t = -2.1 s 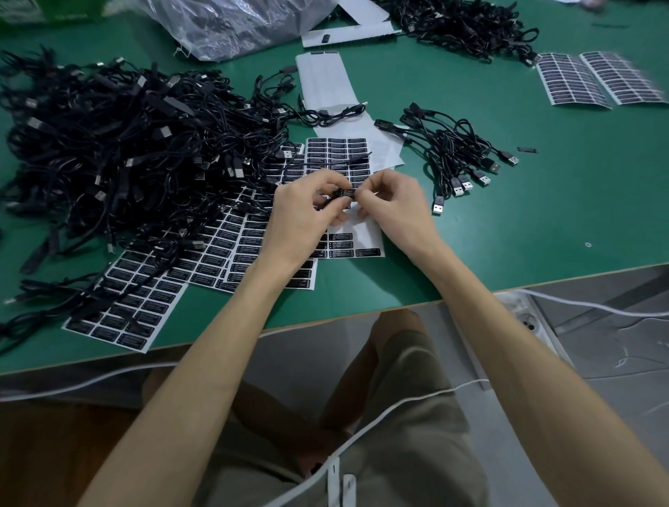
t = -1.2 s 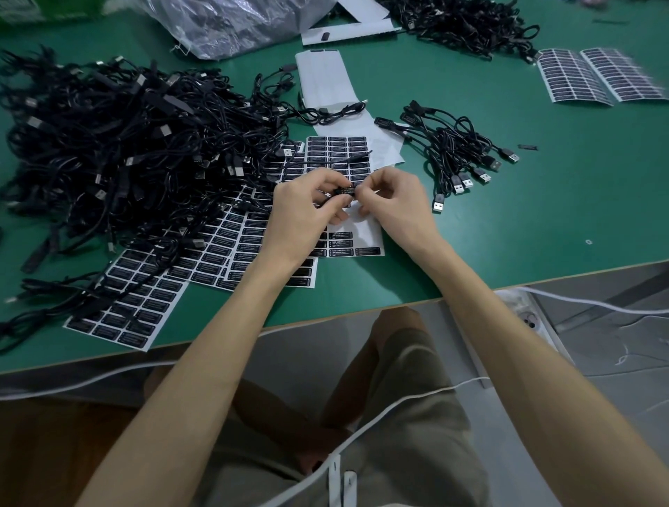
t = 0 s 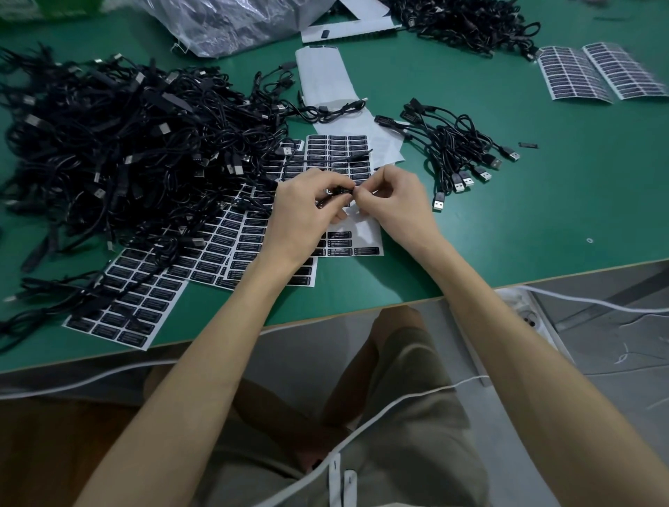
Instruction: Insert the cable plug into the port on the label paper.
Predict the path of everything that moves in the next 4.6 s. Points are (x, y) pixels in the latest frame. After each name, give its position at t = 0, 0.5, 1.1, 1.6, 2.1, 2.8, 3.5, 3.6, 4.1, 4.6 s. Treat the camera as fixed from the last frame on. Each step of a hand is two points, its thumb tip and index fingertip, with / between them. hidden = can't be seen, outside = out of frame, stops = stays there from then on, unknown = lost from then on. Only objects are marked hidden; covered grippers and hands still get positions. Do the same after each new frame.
black USB cable: (337, 192) (346, 188) (349, 185) (352, 181) (357, 155) (344, 199) (434, 154) (436, 158) hidden hidden
left hand: (346, 196)/(352, 184) (338, 189)/(346, 183) (335, 190)/(342, 184) (345, 184)/(348, 181) (343, 184)/(341, 187) (323, 170)/(328, 159) (335, 187)/(319, 169) (331, 186)/(311, 166) (304, 176)/(314, 160) (225, 142)/(213, 133)
right hand: (358, 193)/(362, 197) (355, 191)/(363, 194) (364, 181)/(356, 179) (367, 181)/(368, 179) (398, 151)/(389, 168) (346, 187)/(347, 184) (413, 154)/(425, 154) (406, 163)/(442, 150) (438, 157)/(479, 118) (388, 172)/(381, 163)

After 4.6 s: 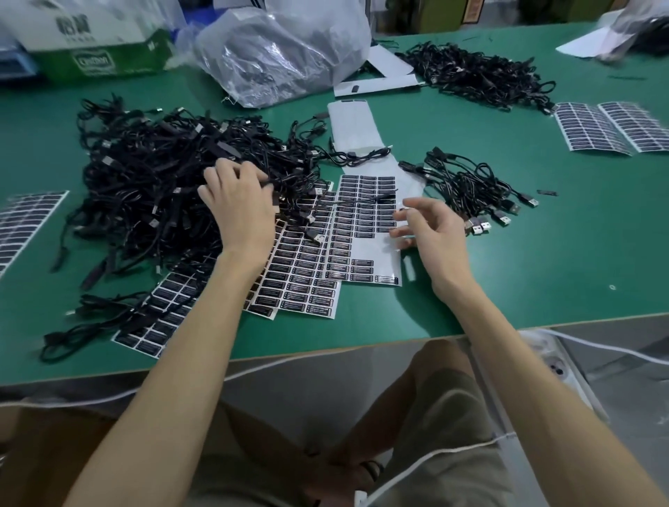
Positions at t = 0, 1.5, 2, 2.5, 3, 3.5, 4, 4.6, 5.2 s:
black USB cable: hidden (358, 249) (358, 270) (359, 269) (356, 272) (354, 274) stops
left hand: (266, 183)/(256, 175) (322, 192)/(326, 196) (383, 242)/(359, 223) (383, 238)/(357, 224) (376, 225)/(360, 214) (369, 229)/(360, 236) (372, 232)/(368, 234) (356, 214)/(354, 225) (356, 218)/(360, 231)
right hand: (411, 214)/(405, 205) (378, 220)/(377, 234) (400, 235)/(383, 226) (387, 235)/(389, 217) (389, 232)/(399, 198) (381, 233)/(393, 198) (386, 237)/(390, 198) (386, 244)/(378, 211) (364, 247)/(364, 232)

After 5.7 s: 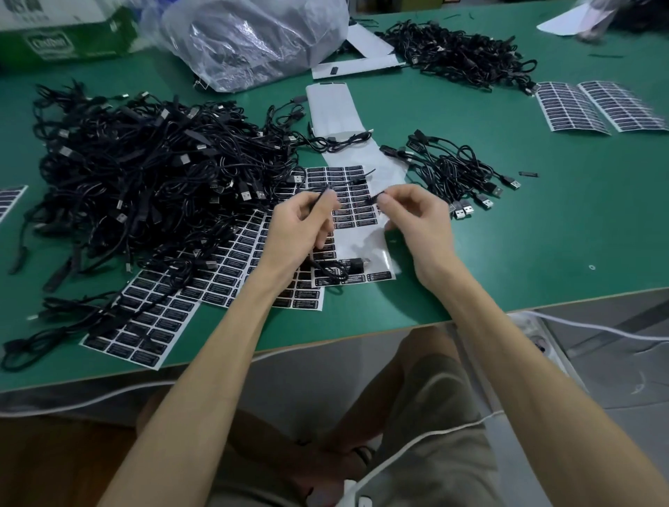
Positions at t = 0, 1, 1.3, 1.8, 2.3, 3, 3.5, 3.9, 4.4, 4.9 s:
small black label sticker: (375, 198) (385, 198) (388, 196) (373, 198) (369, 205) (358, 221) stops
left hand: (330, 192)/(336, 209) (335, 224)/(353, 203) (341, 225)/(351, 207) (344, 229)/(355, 214) (346, 228)/(355, 215) (347, 229)/(353, 217) (353, 229)/(353, 219) stops
right hand: (380, 200)/(379, 201) (375, 204)/(384, 201) (380, 202)/(390, 200) (376, 208)/(374, 198) (377, 208)/(361, 198) (370, 217)/(372, 198) (369, 217)/(373, 197) (369, 218)/(374, 198) (371, 220)/(373, 204) (369, 222)/(370, 207)

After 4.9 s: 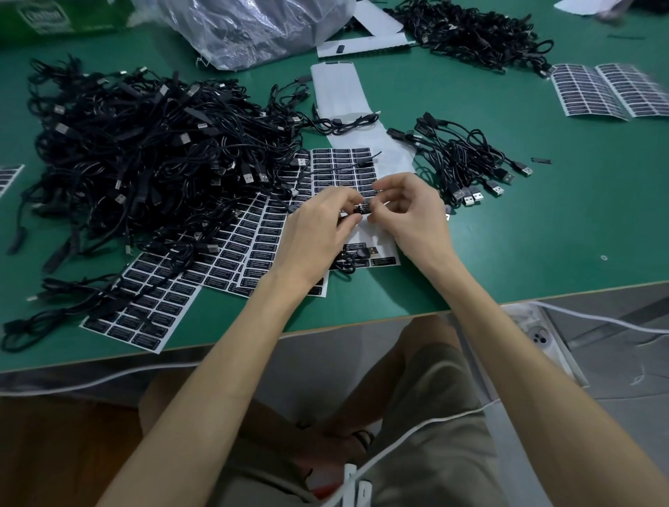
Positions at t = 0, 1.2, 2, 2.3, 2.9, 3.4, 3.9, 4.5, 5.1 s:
black USB cable: (345, 258) (346, 258) (345, 260) (343, 263) (342, 263) (344, 261) (344, 261) (341, 211) (371, 171)
small black label sticker: (363, 207) (364, 209) (363, 204) (363, 199) (366, 198) (364, 199) (368, 194) hidden hidden
left hand: (359, 215)/(360, 202) (364, 214)/(366, 204) (355, 207)/(359, 203) (346, 201)/(352, 198) (348, 201)/(355, 196) (355, 204)/(358, 201) (360, 203)/(360, 203) (332, 182)/(332, 189) (321, 181)/(327, 173)
right hand: (375, 207)/(376, 191) (375, 206)/(377, 194) (369, 205)/(372, 190) (381, 198)/(378, 185) (386, 196)/(373, 191) (373, 201)/(372, 197) (382, 186)/(374, 197) (356, 202)/(356, 197) (384, 195)/(383, 184)

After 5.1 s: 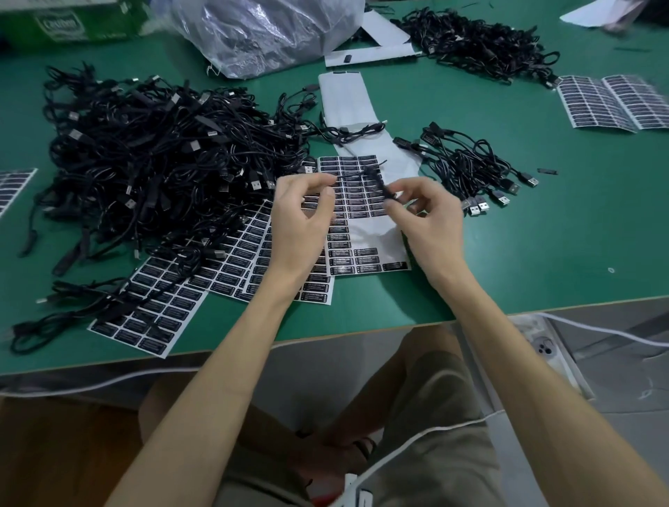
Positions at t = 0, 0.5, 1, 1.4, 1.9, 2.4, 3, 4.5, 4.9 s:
black USB cable: (376, 180) (409, 174) (408, 168) stops
black USB cable: hidden (286, 193) (285, 195) (298, 200) (324, 198) (371, 214) (352, 178) (342, 233) (340, 238)
left hand: (327, 189)/(333, 181) (293, 202)/(283, 180) (285, 200)/(280, 172) (283, 180)/(281, 179) (330, 211)/(335, 197) (361, 223)/(370, 214) (317, 214)/(317, 196) (338, 204)/(348, 201) (346, 208)/(353, 207)
right hand: (389, 204)/(389, 193) (424, 195)/(420, 172) (407, 201)/(398, 187) (401, 201)/(392, 193) (394, 206)/(382, 200) (383, 226)/(364, 199) (392, 198)/(393, 192) (385, 200)/(391, 178) (382, 208)/(380, 202)

